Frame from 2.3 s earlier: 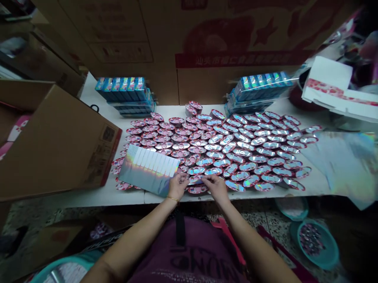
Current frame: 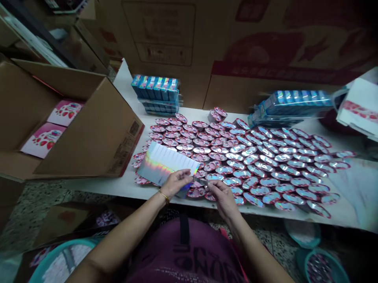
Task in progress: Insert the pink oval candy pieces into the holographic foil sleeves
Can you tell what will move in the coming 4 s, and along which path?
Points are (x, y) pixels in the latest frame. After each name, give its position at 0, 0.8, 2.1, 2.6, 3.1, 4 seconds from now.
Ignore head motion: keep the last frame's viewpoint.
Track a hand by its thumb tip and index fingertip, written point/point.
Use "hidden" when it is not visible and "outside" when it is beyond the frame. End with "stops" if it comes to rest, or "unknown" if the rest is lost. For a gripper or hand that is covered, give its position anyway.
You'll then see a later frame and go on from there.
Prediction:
holographic foil sticker sheet: (167, 167) (172, 170) (172, 175) (174, 177) (175, 177) (161, 164)
small holographic sticker strip: (201, 181) (218, 197) hidden hidden hidden hidden
small holographic sticker strip: hidden hidden hidden hidden (157, 162) (205, 174)
left hand: (192, 179)/(191, 172) (210, 198)/(208, 190) (153, 151)/(155, 149) (156, 155)/(156, 151) (154, 153)/(152, 151) (201, 174)/(198, 170)
right hand: (210, 184)/(209, 186) (227, 197)/(226, 200) (162, 148)/(161, 142) (157, 154)/(156, 153) (160, 160)/(156, 154) (213, 175)/(212, 178)

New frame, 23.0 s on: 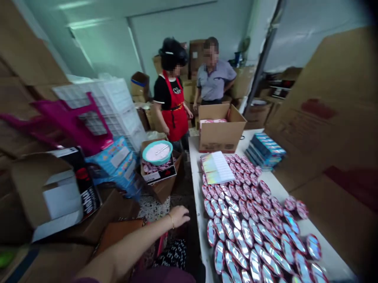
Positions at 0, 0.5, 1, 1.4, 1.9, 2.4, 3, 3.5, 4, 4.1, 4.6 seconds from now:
holographic foil sticker sheet: (217, 167) (216, 162) (215, 159) (230, 151) (251, 161) (258, 162) (234, 160) (232, 173) (231, 188) (231, 192) (228, 188)
left hand: (189, 218)/(189, 215) (214, 155)/(214, 147) (211, 151)/(210, 151) (227, 138)/(223, 140) (236, 149)/(241, 148) (241, 147)/(244, 147) (244, 160)/(246, 162) (242, 155)/(240, 159) (257, 201)/(253, 202) (259, 202)/(254, 203) (255, 201)/(250, 201)

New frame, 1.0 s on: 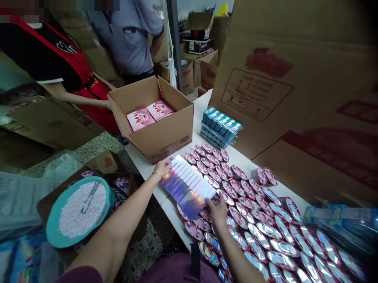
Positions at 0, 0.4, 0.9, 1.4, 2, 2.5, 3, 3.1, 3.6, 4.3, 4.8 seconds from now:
holographic foil sticker sheet: (187, 186) (211, 187) (266, 214) (311, 249) (267, 275) (246, 252) (234, 234) (236, 238) (226, 226) (220, 216) (220, 216)
small holographic sticker strip: hidden hidden hidden hidden hidden hidden hidden hidden (272, 238) (273, 206) (269, 203)
left hand: (172, 166)/(170, 167) (191, 159)/(186, 159) (224, 187)/(225, 173) (240, 196)/(243, 190) (276, 249)/(276, 242) (235, 192)/(230, 193) (267, 228)/(261, 228) (266, 224)/(259, 224) (253, 211)/(247, 213) (266, 202)/(262, 195) (262, 196)/(264, 189)
right hand: (210, 198)/(219, 191) (238, 199)/(244, 187) (304, 229)/(304, 209) outside/(364, 260) (282, 258)/(264, 241) (304, 268)/(299, 276) (271, 235)/(264, 228) (277, 239)/(271, 227) (283, 245)/(276, 242) (289, 218)/(282, 216) (279, 212)/(274, 213)

